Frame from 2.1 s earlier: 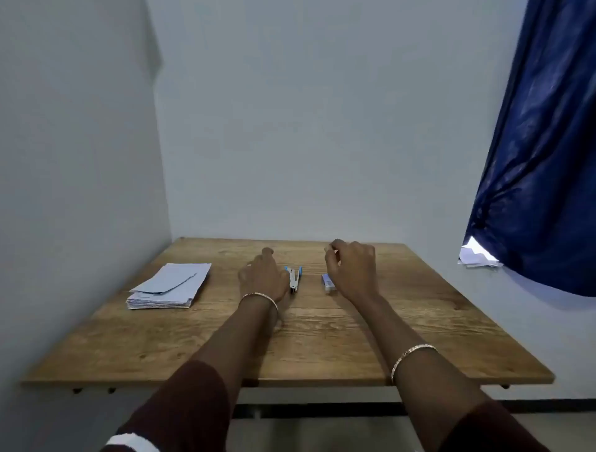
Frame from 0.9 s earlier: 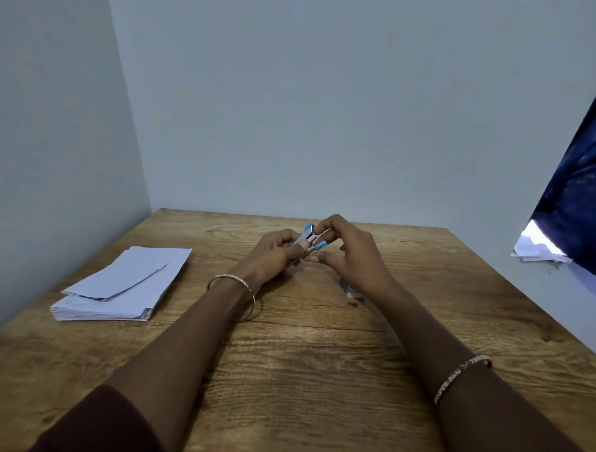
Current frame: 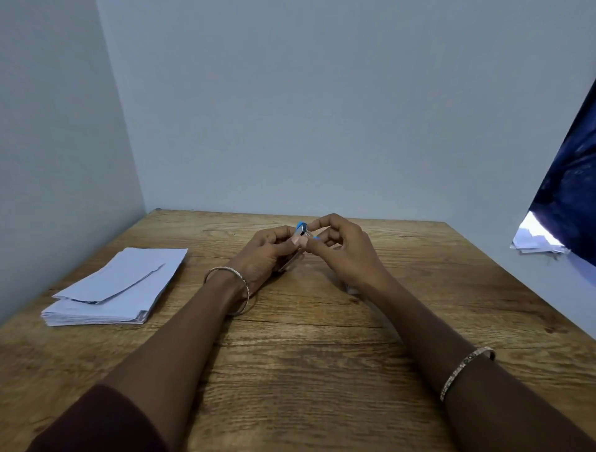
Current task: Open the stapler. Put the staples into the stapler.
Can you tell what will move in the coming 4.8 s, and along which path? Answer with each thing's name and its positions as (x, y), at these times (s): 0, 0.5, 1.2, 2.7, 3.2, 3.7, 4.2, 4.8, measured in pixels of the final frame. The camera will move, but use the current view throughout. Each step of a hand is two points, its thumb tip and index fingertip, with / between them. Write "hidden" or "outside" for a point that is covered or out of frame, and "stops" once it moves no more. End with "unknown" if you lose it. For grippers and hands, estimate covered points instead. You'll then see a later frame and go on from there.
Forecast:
silver and blue stapler: (299, 244) (304, 242) (317, 232) (300, 229) (293, 262) (288, 266) stops
left hand: (306, 237)/(313, 241) (309, 241)/(309, 228) (315, 230)/(314, 220) (240, 194)/(286, 210) (308, 232)/(328, 251) (298, 233)/(312, 247) (298, 241)/(307, 250) (296, 238)/(310, 246)
right hand: (300, 238)/(308, 231) (309, 231)/(311, 233) (318, 224)/(317, 224) (344, 222)/(340, 215) (324, 224)/(327, 215) (310, 232)/(305, 226) (300, 242)/(302, 239) (301, 233)/(307, 232)

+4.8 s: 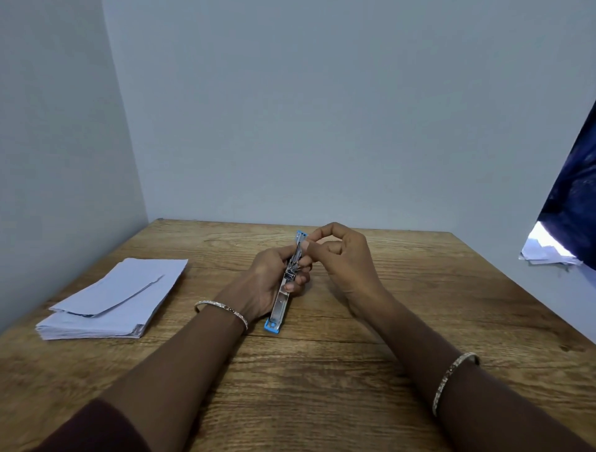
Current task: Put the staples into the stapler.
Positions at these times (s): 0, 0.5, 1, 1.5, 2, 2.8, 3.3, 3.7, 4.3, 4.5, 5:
silver and blue stapler: (288, 280) (295, 272) (293, 267) (293, 272) (294, 282) (288, 282) (288, 283) (290, 283) (290, 278) (290, 276) (284, 274)
small blue and white staple box: (358, 295) (358, 295) (358, 295) (358, 295) (358, 295) (358, 295) (358, 295) (352, 289) (322, 244) (319, 245) (313, 240)
short piece of staple strip: hidden hidden hidden (300, 255) (302, 266) (334, 271) (353, 273) hidden hidden hidden hidden
left hand: (297, 249)/(311, 257) (305, 234)/(315, 250) (301, 227)/(315, 243) (289, 230)/(315, 242) (300, 250)/(322, 260) (312, 256)/(309, 256) (315, 260)/(309, 253) (314, 266)/(311, 253) (317, 243)/(314, 240) (314, 234)/(313, 235) (303, 234)/(299, 239)
right hand: (302, 244)/(308, 243) (300, 254)/(317, 248) (298, 254)/(315, 242) (299, 253)/(305, 242) (302, 269)/(311, 264) (355, 269)/(349, 264) (355, 258)/(355, 251) (352, 305)/(346, 277) (326, 261)/(323, 236) (324, 260)/(319, 235) (324, 256)/(331, 244)

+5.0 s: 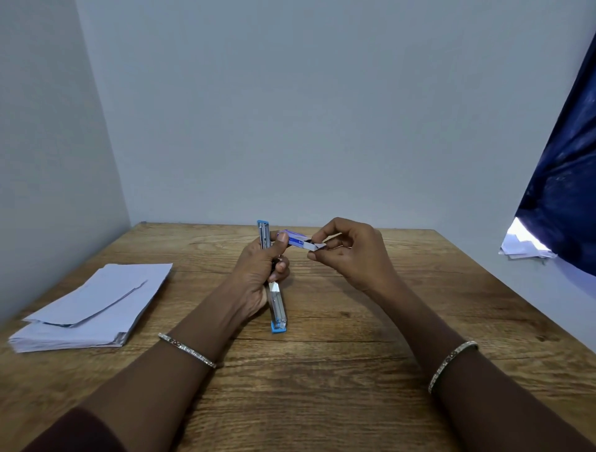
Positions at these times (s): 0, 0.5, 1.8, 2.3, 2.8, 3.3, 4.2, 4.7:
small blue and white staple box: (300, 241) (298, 236) (299, 242) (301, 250) (300, 253) (302, 257) (295, 245) (296, 239)
left hand: (290, 235)/(286, 241) (287, 233)/(282, 233) (291, 234)/(286, 235) (292, 242)/(287, 244) (292, 246)/(290, 249) (294, 251)/(293, 254) (283, 238)/(279, 242) (288, 237)/(288, 234)
right hand: (311, 256)/(317, 245) (317, 254)/(320, 248) (320, 253)/(309, 251) (315, 262)/(304, 257) (311, 260)/(308, 260) (312, 259)/(308, 258) (330, 240)/(326, 230) (319, 243)/(318, 240)

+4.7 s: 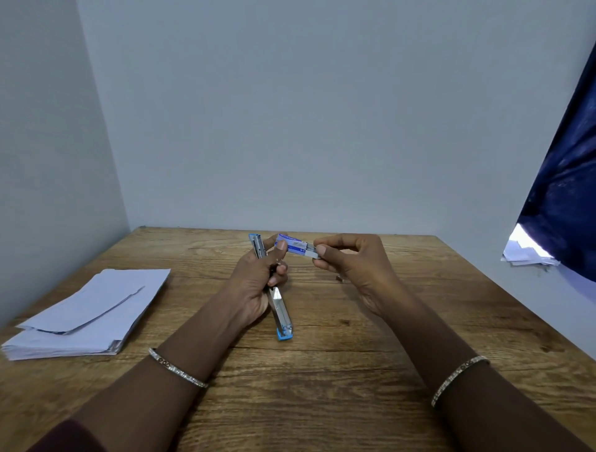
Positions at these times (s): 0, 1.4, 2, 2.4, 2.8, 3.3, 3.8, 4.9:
silver and blue stapler: (271, 285) (282, 291) (283, 289) (283, 296) (282, 297) (293, 298) (297, 297) (300, 309)
small blue and white staple box: (295, 245) (307, 251) (304, 251) (344, 267) (340, 291) (340, 299) stops
strip of staples: hidden hidden hidden hidden hidden (301, 259) (297, 264) (303, 286)
left hand: (287, 243)/(287, 239) (308, 268)/(299, 252) (310, 268)/(299, 250) (288, 235)/(305, 256) (278, 243)/(302, 259) (288, 248)/(313, 258) (293, 250)/(317, 258) (300, 255)/(323, 251)
right hand: (319, 250)/(317, 246) (330, 238)/(325, 235) (323, 241)/(319, 240) (349, 250)/(345, 249) (336, 276)/(333, 274) (301, 263)/(302, 256) (303, 269)/(302, 258) (306, 293)/(308, 268)

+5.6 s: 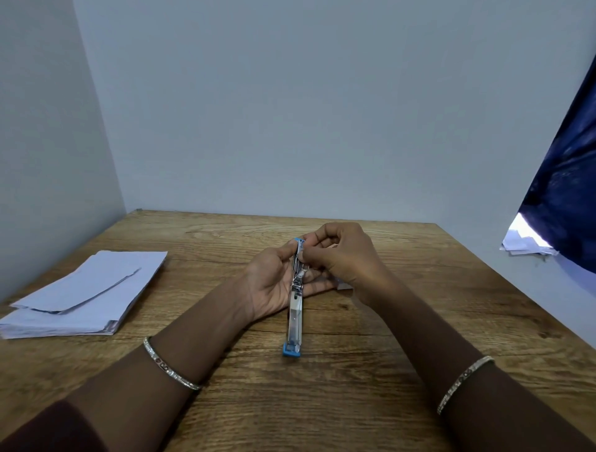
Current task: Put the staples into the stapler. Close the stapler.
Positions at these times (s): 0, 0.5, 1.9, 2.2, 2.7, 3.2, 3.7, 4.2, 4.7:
silver and blue stapler: (296, 294) (292, 292) (278, 286) (275, 280) (285, 282) (268, 264) (278, 231) (291, 232) (295, 236)
left hand: (298, 243)/(330, 240) (296, 243)/(324, 250) (291, 245)/(310, 244) (276, 232)/(293, 230) (284, 232)/(301, 228) (248, 219)/(263, 212) (264, 212)/(277, 202) (271, 198)/(307, 205) (301, 224)/(310, 220)
right hand: (305, 259)/(307, 251) (312, 241)/(298, 239) (324, 246)/(305, 235) (281, 257)/(281, 246) (285, 246)/(288, 245) (272, 279)/(263, 244) (281, 229)/(281, 232) (291, 234)/(284, 227) (294, 236)/(283, 238)

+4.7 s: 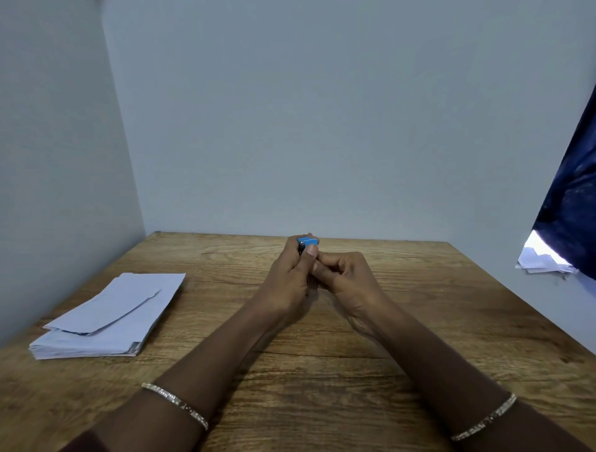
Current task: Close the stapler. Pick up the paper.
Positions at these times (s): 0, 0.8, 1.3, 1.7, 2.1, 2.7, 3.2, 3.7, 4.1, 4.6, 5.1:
silver and blue stapler: (308, 259) (314, 288) (308, 289) (312, 295) (317, 302) stops
small white paper sheet: (102, 309) (102, 309) (102, 309) (102, 309) (102, 309) (116, 305) (98, 307) (231, 246) (292, 265) (294, 273) (296, 279)
left hand: (314, 247)/(322, 243) (288, 254)/(296, 247) (281, 261)/(292, 255) (252, 286)/(261, 275) (102, 313)/(110, 297) (103, 321)/(106, 322) (70, 322)/(87, 304) (191, 251)/(206, 263) (275, 235)/(281, 252) (285, 252)/(287, 252) (283, 264)/(291, 259)
right hand: (307, 259)/(296, 260) (303, 278)/(317, 286) (294, 283)/(318, 293) (292, 277)/(293, 284) (184, 310)/(184, 314) (162, 320)/(154, 315) (164, 319)/(153, 318) (264, 229)/(264, 233) (314, 245)/(316, 243) (306, 259)/(311, 251) (313, 266)/(310, 259)

